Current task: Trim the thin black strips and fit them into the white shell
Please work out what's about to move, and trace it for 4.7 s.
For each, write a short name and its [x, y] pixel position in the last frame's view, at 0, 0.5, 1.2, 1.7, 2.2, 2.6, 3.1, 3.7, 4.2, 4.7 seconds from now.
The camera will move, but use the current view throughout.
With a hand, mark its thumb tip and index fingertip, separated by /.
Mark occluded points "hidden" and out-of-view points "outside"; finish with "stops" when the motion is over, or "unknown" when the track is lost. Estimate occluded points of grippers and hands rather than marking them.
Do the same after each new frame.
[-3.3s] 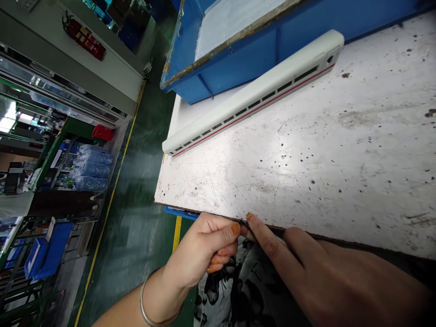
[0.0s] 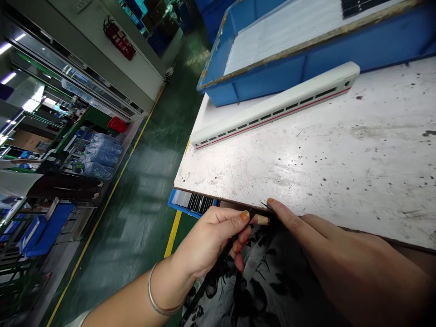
thin black strip: [210, 277] [215, 271] [220, 258] [219, 260] [220, 259] [221, 258] [222, 256] [223, 256] [226, 254] [224, 259]
left hand: [255, 214]/[271, 222] [256, 212]/[266, 216] [258, 204]/[259, 225] [263, 206]/[261, 228] [264, 206]/[254, 232] [266, 205]/[249, 233] [267, 205]/[249, 233] [264, 205]/[252, 232] [263, 205]/[249, 232] [261, 204]/[246, 231]

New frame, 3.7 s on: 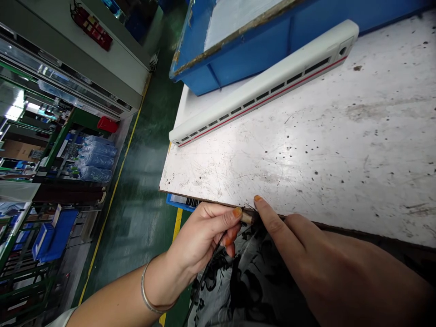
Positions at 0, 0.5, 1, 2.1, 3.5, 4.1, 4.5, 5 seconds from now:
thin black strip: [204, 272] [207, 269] [205, 275] [197, 280] hidden hidden hidden hidden
left hand: [249, 208]/[238, 239] [248, 208]/[234, 239] [246, 206]/[231, 238] [248, 212]/[245, 235] [244, 211]/[226, 236] [244, 211]/[240, 235] [242, 212]/[229, 236] [243, 211]/[233, 235]
right hand: [289, 251]/[259, 202] [284, 248]/[254, 203] [277, 246]/[249, 204] [292, 251]/[258, 202] [277, 236]/[255, 199] [282, 242]/[256, 198] [263, 253]/[256, 199] [281, 243]/[256, 199]

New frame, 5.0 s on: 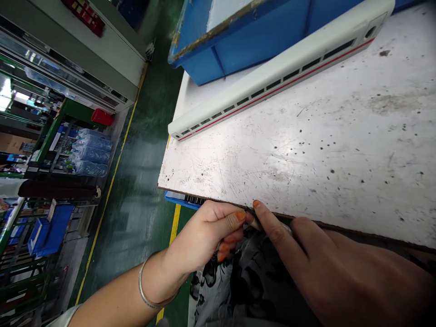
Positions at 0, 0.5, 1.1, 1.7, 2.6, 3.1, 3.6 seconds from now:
left hand: [249, 211]/[238, 236] [250, 210]/[235, 237] [251, 210]/[231, 237] [259, 225]/[249, 250] unknown
right hand: [290, 245]/[265, 198] [296, 247]/[262, 204] [296, 248]/[262, 202] [317, 260]/[262, 206] unknown

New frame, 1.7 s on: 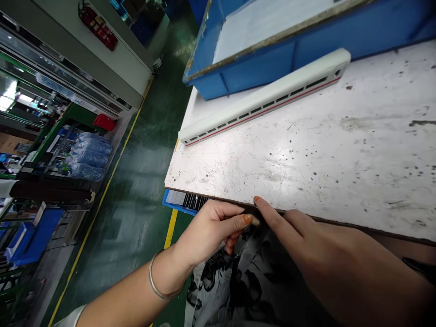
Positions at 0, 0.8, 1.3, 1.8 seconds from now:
right hand: [305, 249]/[259, 202] outside/[277, 237] unknown

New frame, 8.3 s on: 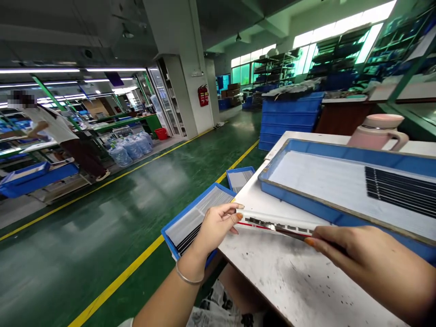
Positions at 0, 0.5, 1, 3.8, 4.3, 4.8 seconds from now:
white train shell with red stripe: [290, 226] [295, 229] [295, 230] [323, 195] [361, 185] [356, 184]
thin black strip: [285, 230] [290, 231] [292, 233] [322, 196] [354, 187] [353, 186]
metal craft knife: [305, 237] [312, 240] [319, 244] [373, 274] stops
left hand: [249, 214]/[246, 208] [253, 216]/[250, 209] [259, 222]/[252, 210] [238, 196]/[227, 186] [259, 185]/[238, 169] [259, 183]/[244, 171]

